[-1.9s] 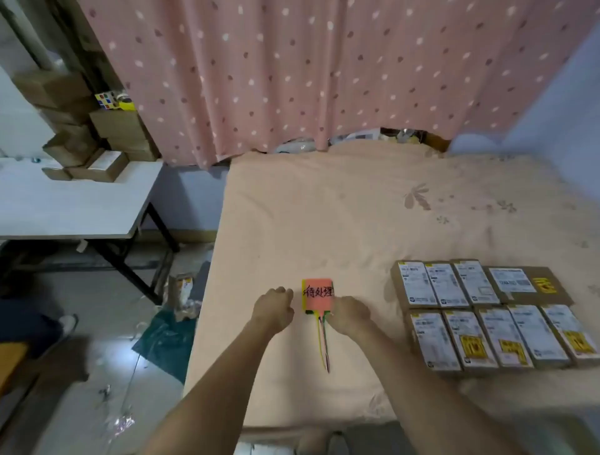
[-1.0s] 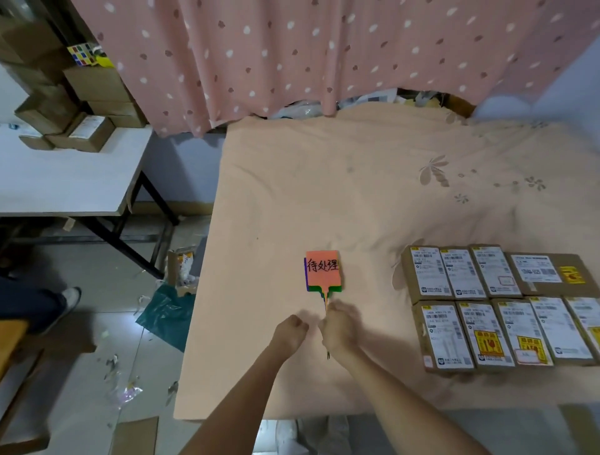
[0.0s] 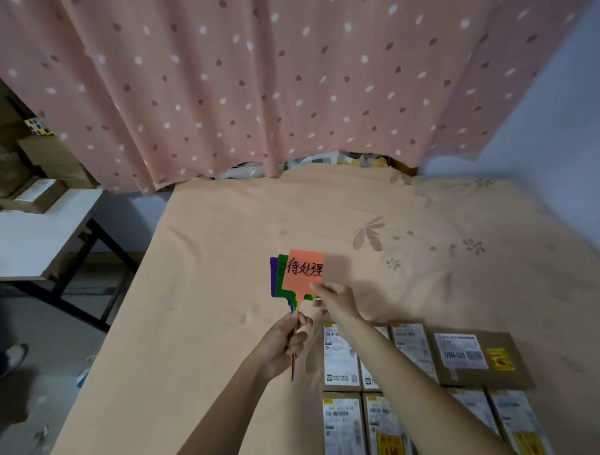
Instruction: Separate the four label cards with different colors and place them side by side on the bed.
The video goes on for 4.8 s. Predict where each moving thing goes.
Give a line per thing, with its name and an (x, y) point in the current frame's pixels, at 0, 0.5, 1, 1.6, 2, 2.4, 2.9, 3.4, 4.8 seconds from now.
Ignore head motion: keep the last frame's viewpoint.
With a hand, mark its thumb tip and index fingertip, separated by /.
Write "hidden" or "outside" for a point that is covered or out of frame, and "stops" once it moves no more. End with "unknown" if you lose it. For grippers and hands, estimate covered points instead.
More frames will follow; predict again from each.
orange-pink label card: (304, 272) (285, 259) (263, 259) stops
yellow label card: hidden (261, 269) (199, 297) (250, 263) (324, 251) (378, 245) (380, 215) (366, 253) (362, 248)
green label card: (282, 278) (250, 276) (180, 305) (231, 268) (303, 259) (359, 252) (328, 266) (312, 268) (408, 257)
purple label card: (274, 277) (243, 277) (172, 307) (226, 270) (294, 264) (303, 265) (313, 267) (323, 269) (388, 257)
left hand: (297, 314)/(302, 322) (274, 306)/(282, 313) (202, 335)/(205, 341) (249, 299)/(253, 305) (321, 289)/(328, 299) (378, 281)/(391, 293) (339, 294)/(351, 304) (324, 295)/(334, 303) (411, 286)/(424, 300)
right hand: (312, 286)/(314, 290) (295, 277)/(296, 275) (273, 274)/(268, 268) (273, 266)/(269, 275) (330, 270)/(337, 267) (390, 261)/(390, 254) (395, 233)/(395, 221) (380, 269)/(378, 255) (416, 273)/(415, 270)

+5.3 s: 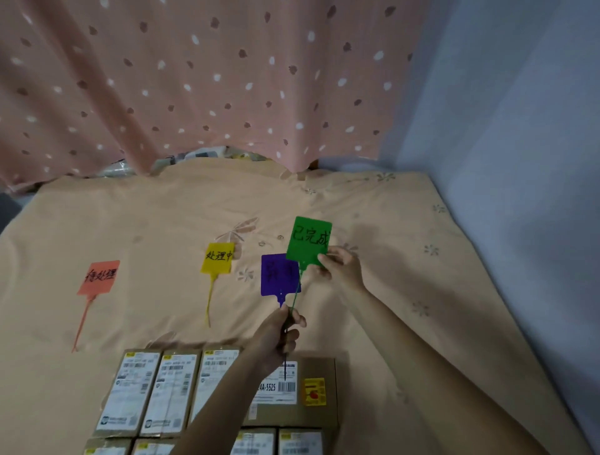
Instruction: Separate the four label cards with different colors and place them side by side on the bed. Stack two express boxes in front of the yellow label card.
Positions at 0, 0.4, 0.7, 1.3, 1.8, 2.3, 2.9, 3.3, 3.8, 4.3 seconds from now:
green label card: (309, 240) (317, 245) (315, 253) stops
purple label card: (279, 274) (250, 277) (238, 287) (329, 266) (405, 242) (416, 258) stops
left hand: (286, 305)/(296, 319) (259, 309)/(268, 320) (247, 319)/(257, 331) (335, 299)/(346, 315) (370, 317)/(378, 319) (327, 308)/(337, 308) (316, 301)/(325, 302) (169, 358)/(175, 365) outside (57, 410)/(64, 412)
right hand: (320, 259)/(322, 255) (330, 260)/(331, 254) (330, 267)/(326, 265) (338, 282)/(337, 282) (417, 263)/(419, 253) (435, 277)/(431, 263) (403, 283)/(403, 274) (284, 344)/(290, 326) (134, 418)/(149, 394) (118, 405)/(132, 391)

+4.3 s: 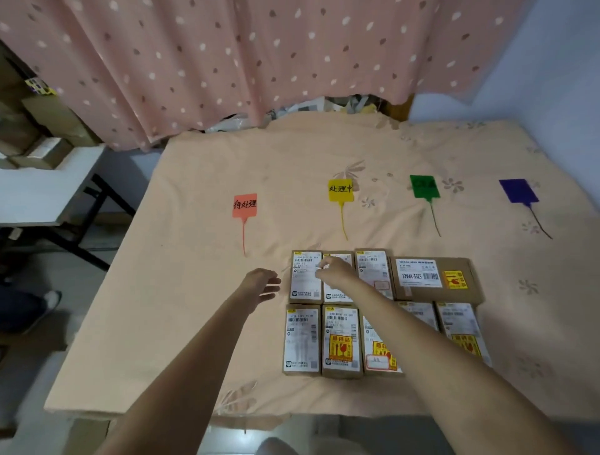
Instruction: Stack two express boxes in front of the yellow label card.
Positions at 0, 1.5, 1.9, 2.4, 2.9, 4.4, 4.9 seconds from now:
small box with fragile sticker: (306, 276) (277, 239) (271, 220) (279, 213) (282, 184) (403, 185) (372, 162)
left hand: (274, 275)/(277, 277) (268, 238)/(270, 239) (272, 218)/(274, 227) (258, 220)/(262, 212) (269, 189)/(279, 187) (402, 187)/(406, 191) (373, 166)/(371, 166)
right hand: (317, 273)/(317, 268) (273, 246)/(290, 238) (277, 221)/(292, 198) (267, 216)/(290, 218) (275, 197)/(273, 198) (410, 186)/(408, 184) (376, 165)/(373, 165)

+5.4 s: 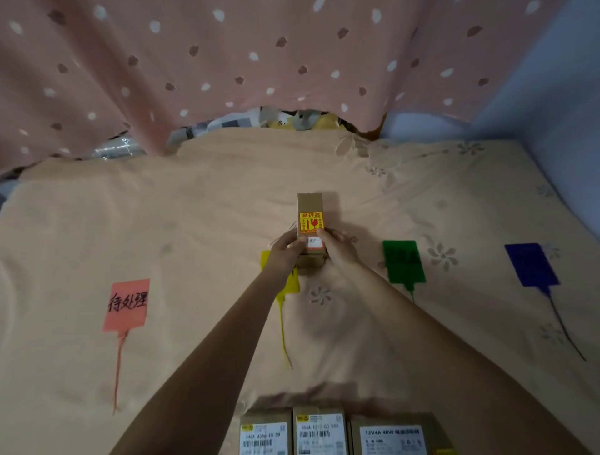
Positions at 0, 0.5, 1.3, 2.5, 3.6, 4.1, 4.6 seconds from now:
small box with red-edged label: (264, 436) (264, 436) (264, 436) (260, 453) outside outside (333, 334)
left hand: (305, 241)/(310, 234) (307, 237)/(311, 231) (269, 312)/(269, 304) outside outside outside (331, 352)/(338, 358)
right hand: (316, 230)/(313, 232) (322, 230)/(317, 231) (319, 313)/(315, 305) outside outside outside (343, 336)/(343, 329)

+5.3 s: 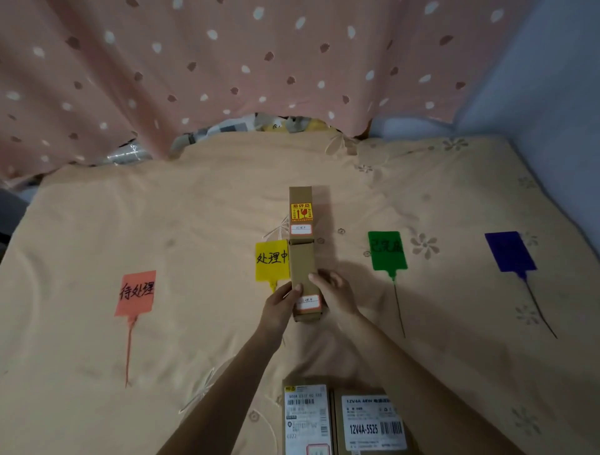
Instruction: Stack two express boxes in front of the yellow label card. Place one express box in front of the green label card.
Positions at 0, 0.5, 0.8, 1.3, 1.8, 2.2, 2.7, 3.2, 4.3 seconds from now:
small box with white label: (307, 419) (307, 419) (307, 419) (307, 419) (307, 419) (306, 426) (290, 422) (280, 439) (462, 397)
left hand: (300, 287)/(304, 285) (298, 279)/(304, 277) (302, 273)/(305, 277) (278, 299)/(278, 303) (276, 394)/(275, 391) (282, 433)/(283, 431) (260, 425)/(260, 425) outside/(264, 428) (470, 424)/(439, 396)
right hand: (309, 275)/(312, 273) (306, 270)/(309, 268) (306, 265)/(310, 265) (322, 294)/(330, 287) (322, 415)/(331, 395) (317, 448)/(321, 415) (271, 451)/(300, 408) outside/(302, 442) (494, 429)/(489, 402)

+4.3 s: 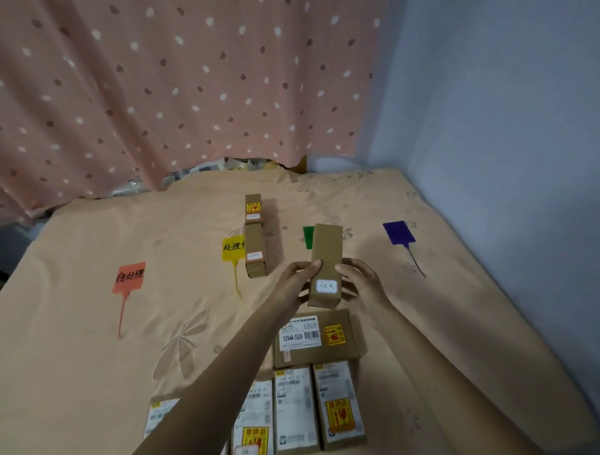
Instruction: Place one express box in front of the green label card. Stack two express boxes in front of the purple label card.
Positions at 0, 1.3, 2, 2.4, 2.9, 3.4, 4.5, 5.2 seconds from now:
small box with white label: (326, 265) (345, 219) (345, 214) stops
wide flat cardboard box: (315, 338) (315, 338) (315, 338) (315, 338) (315, 338) (315, 338) (307, 321) (285, 285)
left hand: (321, 263)/(317, 268) (344, 219)/(347, 220) (341, 213)/(338, 221) (342, 207)/(337, 214) (318, 214)/(320, 217) (250, 285)/(251, 288) (268, 333)/(262, 330) (265, 335)/(245, 314)
right hand: (334, 266)/(337, 261) (350, 214)/(347, 217) (350, 208)/(348, 215) (363, 202)/(362, 209) (346, 210)/(344, 214) (292, 275)/(300, 270) (331, 321)/(339, 314) (287, 289)/(328, 278)

